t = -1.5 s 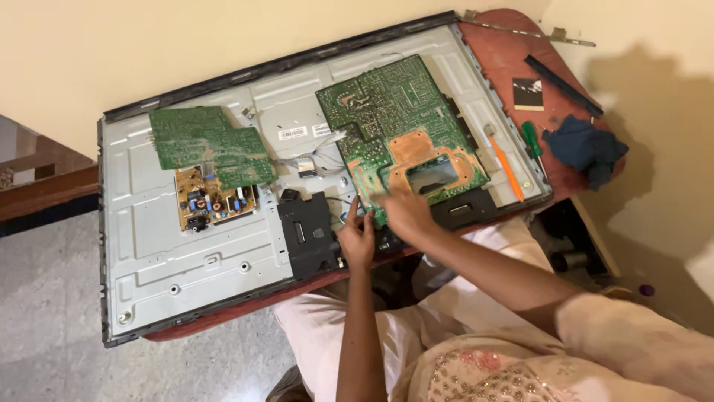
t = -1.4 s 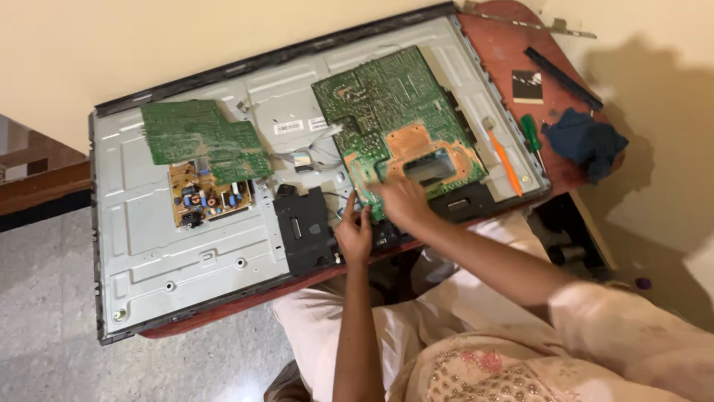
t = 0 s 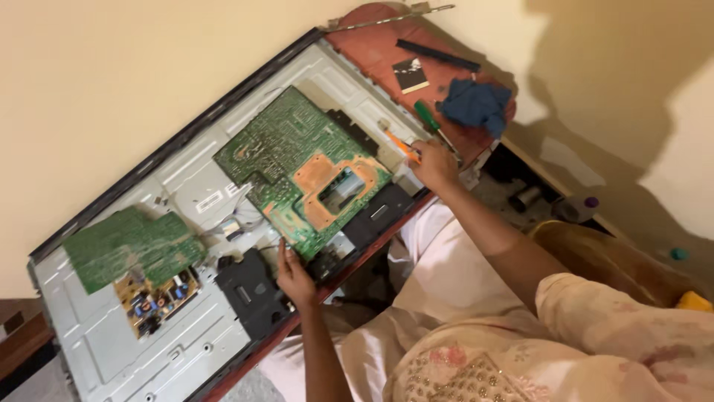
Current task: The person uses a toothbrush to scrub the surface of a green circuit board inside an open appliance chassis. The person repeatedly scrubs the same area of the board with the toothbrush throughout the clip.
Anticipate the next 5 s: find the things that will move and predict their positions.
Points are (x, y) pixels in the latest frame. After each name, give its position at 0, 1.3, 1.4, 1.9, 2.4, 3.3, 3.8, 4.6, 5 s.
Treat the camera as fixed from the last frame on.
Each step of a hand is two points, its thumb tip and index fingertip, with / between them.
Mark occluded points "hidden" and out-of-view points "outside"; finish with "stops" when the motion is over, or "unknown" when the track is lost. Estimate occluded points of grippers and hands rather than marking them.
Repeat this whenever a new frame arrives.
orange toothbrush: (404, 147) (302, 225) (312, 210) (293, 257) (299, 254) (303, 227) (394, 139) (379, 162) (379, 162)
small dark scraping tool with metal tip: hidden hidden hidden hidden hidden hidden hidden (360, 159) (290, 207)
left hand: (290, 251)/(283, 240) (282, 256)/(282, 239) (281, 256)/(282, 238) (278, 258)/(281, 240) (276, 255)/(250, 248) (280, 257)/(254, 247) (287, 253)/(274, 243) (287, 251)/(278, 244) (292, 249)/(282, 242)
right hand: (406, 162)/(411, 150) (335, 238)/(315, 222) (329, 228)/(320, 213) (313, 257)/(302, 239) (329, 260)/(317, 243) (323, 238)/(309, 222) (401, 148)/(398, 136) (364, 172)/(349, 162) (279, 219)/(274, 216)

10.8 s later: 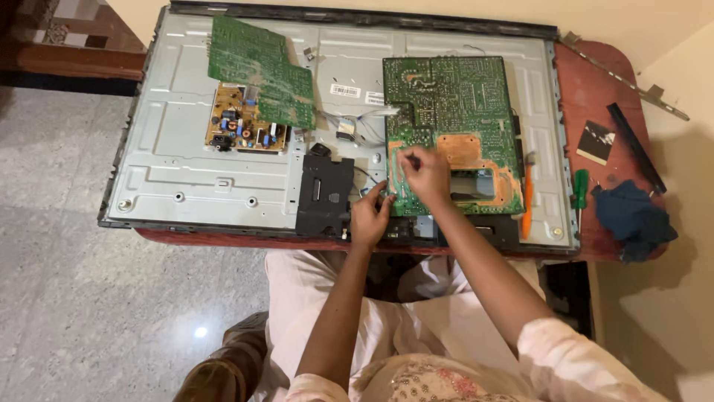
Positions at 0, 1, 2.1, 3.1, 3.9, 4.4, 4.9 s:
small dark scraping tool with metal tip: (413, 161) (409, 155) (411, 181) (411, 179) (417, 184) (429, 183) (435, 188)
right hand: (402, 159)/(403, 158) (397, 154)/(400, 151) (398, 182)/(400, 178) (397, 176)/(401, 177) (400, 183)/(404, 182) (421, 199)/(419, 174) (421, 196)/(422, 174)

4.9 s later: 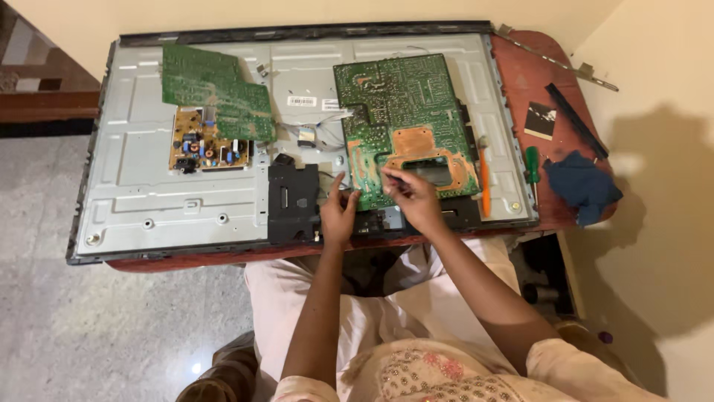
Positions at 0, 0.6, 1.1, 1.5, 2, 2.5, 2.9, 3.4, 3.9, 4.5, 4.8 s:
small dark scraping tool with metal tip: (398, 181) (426, 179) (413, 177) (403, 180) (390, 179) (406, 177) (406, 186) (400, 199) (396, 208) (386, 194) (386, 192)
right hand: (386, 189)/(385, 169) (414, 181)/(414, 172) (398, 176)/(404, 174) (393, 171)/(398, 170) (378, 181)/(385, 180) (393, 180)/(399, 178) (393, 188)/(396, 189) (387, 191)/(393, 189) (382, 215)/(384, 203) (397, 206)/(385, 191) (398, 201)/(380, 187)

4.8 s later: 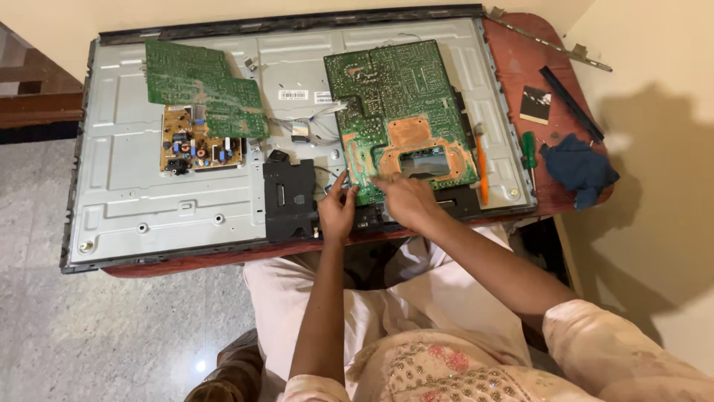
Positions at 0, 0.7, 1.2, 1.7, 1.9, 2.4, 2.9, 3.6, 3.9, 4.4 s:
right hand: (395, 193)/(375, 180) (398, 193)/(376, 178) (397, 191)/(374, 173) (395, 192)/(375, 177) (398, 195)/(375, 178) (398, 192)/(376, 177) (399, 199)/(376, 181) (403, 204)/(380, 189) stops

